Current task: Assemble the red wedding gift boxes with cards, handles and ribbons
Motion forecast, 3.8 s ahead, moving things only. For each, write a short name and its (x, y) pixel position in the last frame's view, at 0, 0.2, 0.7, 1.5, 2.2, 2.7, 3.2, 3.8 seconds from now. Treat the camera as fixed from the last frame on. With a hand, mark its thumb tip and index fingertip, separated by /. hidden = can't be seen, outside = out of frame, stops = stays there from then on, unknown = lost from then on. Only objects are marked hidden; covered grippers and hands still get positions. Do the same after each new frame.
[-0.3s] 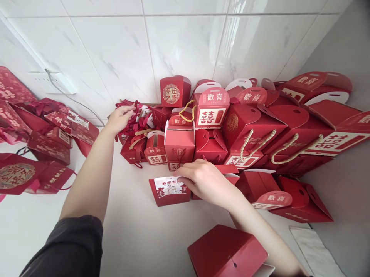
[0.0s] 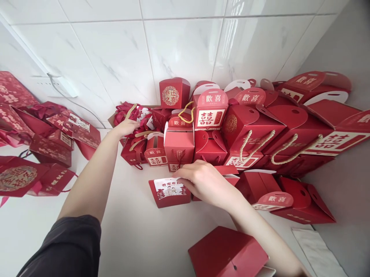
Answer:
red handle strap: hidden hidden hidden (113, 99) hidden hidden (109, 135) (98, 133)

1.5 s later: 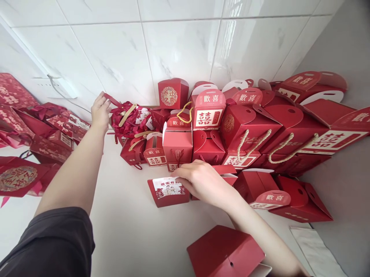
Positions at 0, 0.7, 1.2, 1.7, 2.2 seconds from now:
red handle strap: (112, 100) hidden hidden (109, 135) (97, 133)
left hand: (108, 101)/(106, 95) (132, 125)/(133, 122) unknown

